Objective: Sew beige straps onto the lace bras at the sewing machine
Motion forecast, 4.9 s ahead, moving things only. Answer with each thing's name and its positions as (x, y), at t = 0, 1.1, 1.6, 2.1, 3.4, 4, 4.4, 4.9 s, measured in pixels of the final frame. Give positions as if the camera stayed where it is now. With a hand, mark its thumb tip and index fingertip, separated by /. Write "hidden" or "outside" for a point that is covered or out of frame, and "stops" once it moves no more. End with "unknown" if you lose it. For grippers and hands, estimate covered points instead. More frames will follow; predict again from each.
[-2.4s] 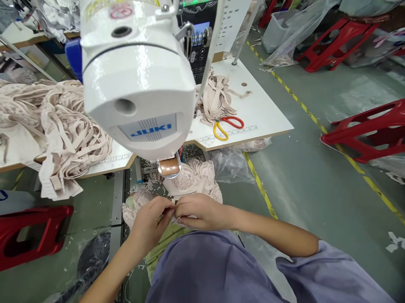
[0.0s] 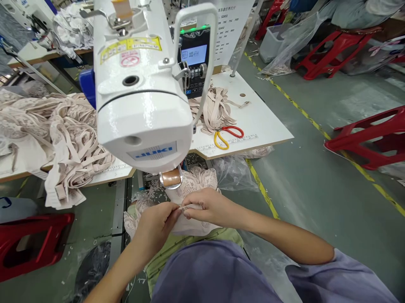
beige lace bra: (193, 224) (185, 206) (185, 204) (196, 194) (199, 191) (186, 204) (163, 243) (173, 236)
left hand: (178, 210)/(179, 216) (163, 190)/(169, 181) (160, 191)/(170, 181) (168, 186)/(171, 176) (165, 185)/(170, 179) (173, 202)/(177, 203) (138, 220)/(145, 224) (153, 206)/(159, 205)
right hand: (186, 212)/(183, 214) (181, 183)/(172, 178) (182, 185)/(182, 168) (181, 170)/(171, 163) (179, 168)/(170, 159) (187, 203)/(192, 210) (148, 204)/(142, 206) (163, 222)/(162, 219)

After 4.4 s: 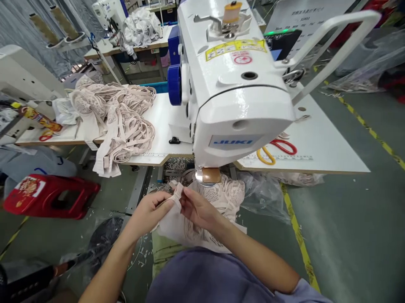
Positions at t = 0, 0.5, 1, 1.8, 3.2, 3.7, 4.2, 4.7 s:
beige lace bra: (190, 229) (195, 228) (201, 229) (223, 228) (202, 223) (198, 222) (207, 223) (222, 222)
red and yellow handled scissors: hidden hidden hidden (271, 145) (219, 215) (209, 213) (221, 213) (286, 147)
left hand: (172, 201)/(175, 207) (181, 195)/(184, 196) (187, 199)/(192, 202) (196, 196)/(195, 197) (190, 191)/(191, 199) (190, 193)/(193, 199) (189, 190)/(191, 195) (192, 189)/(195, 186)
right hand: (182, 190)/(173, 191) (187, 212)/(186, 210) (193, 201)/(189, 195) (267, 148)/(275, 137) (224, 229)/(219, 211) (210, 222)/(208, 206) (223, 220)/(218, 208) (288, 152)/(287, 144)

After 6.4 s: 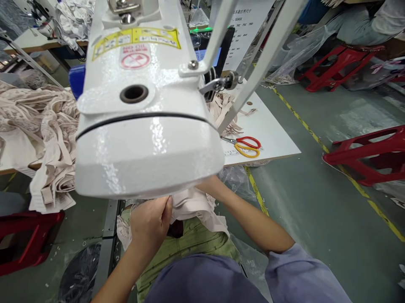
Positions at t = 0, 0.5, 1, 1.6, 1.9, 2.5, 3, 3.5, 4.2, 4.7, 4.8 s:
beige lace bra: (193, 206) (186, 210) (185, 213) (185, 214) (188, 218) (171, 261) (156, 275) (174, 246) (186, 246) (211, 247) (210, 248)
left hand: (169, 200)/(170, 192) (161, 203)/(166, 196) (160, 203)/(169, 197) (160, 202)/(168, 195) (161, 205)/(169, 198) (163, 243)/(166, 246) (150, 256)/(154, 252) (142, 258)/(156, 256) (162, 249)/(168, 250) (209, 225)/(208, 225) (213, 226)/(213, 226)
right hand: (178, 168)/(173, 167) (179, 176)/(177, 173) (182, 175)/(180, 176) (184, 174)/(178, 171) (187, 181)/(180, 181) (178, 278)/(170, 287) (159, 291)/(154, 297) (195, 208)/(207, 193) (216, 218)/(223, 224) (208, 196)/(209, 202) (211, 163)/(213, 162)

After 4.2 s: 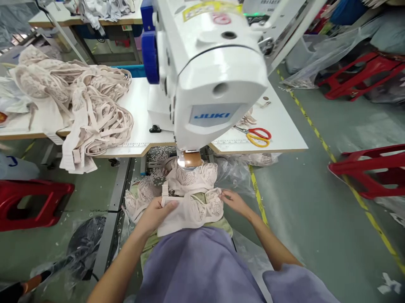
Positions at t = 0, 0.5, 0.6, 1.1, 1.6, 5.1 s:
beige lace bra: (193, 210) (218, 208) (217, 209) (209, 205) (206, 207) (203, 178)
beige bra strap: hidden hidden hidden (238, 128) (202, 182) hidden
left hand: (178, 201)/(181, 207) (218, 191)/(216, 195) (222, 191)/(220, 195) (207, 183)/(201, 189) (198, 191)/(197, 185) (190, 164)/(192, 160)
right hand: (220, 196)/(226, 202) (220, 168)/(219, 175) (226, 141)/(228, 142) (233, 133)/(227, 138) (203, 189)/(197, 191) unknown

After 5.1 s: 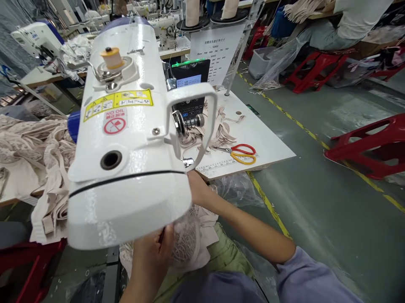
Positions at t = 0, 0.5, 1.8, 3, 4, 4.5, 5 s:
beige lace bra: (189, 240) (190, 233) (197, 229) (181, 233) (186, 278) (174, 280) (188, 253)
beige bra strap: hidden hidden hidden hidden (176, 230) (83, 261) (106, 266)
left hand: (169, 223)/(173, 212) (169, 225)/(175, 217) (185, 226)/(181, 205) (154, 217)/(162, 212) (170, 240)/(178, 248) (16, 252)/(14, 259) (58, 251)/(65, 253)

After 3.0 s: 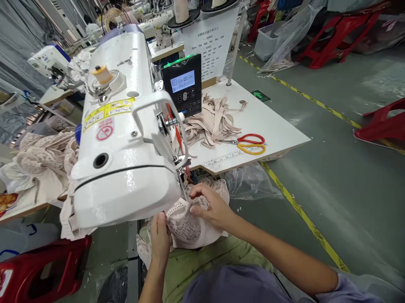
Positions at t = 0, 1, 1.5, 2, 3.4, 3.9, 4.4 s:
beige lace bra: (189, 226) (195, 266) (185, 269) (197, 244) hidden hidden (179, 234)
beige bra strap: hidden (183, 223) (104, 253) (124, 257) hidden hidden (194, 222)
left hand: (162, 212)/(170, 207) (177, 232)/(186, 239) (52, 245)/(51, 250) (83, 244)/(89, 246) unknown
right hand: (191, 208)/(191, 197) (204, 256)/(213, 262) (219, 249)/(220, 253) (223, 218)/(224, 209) unknown

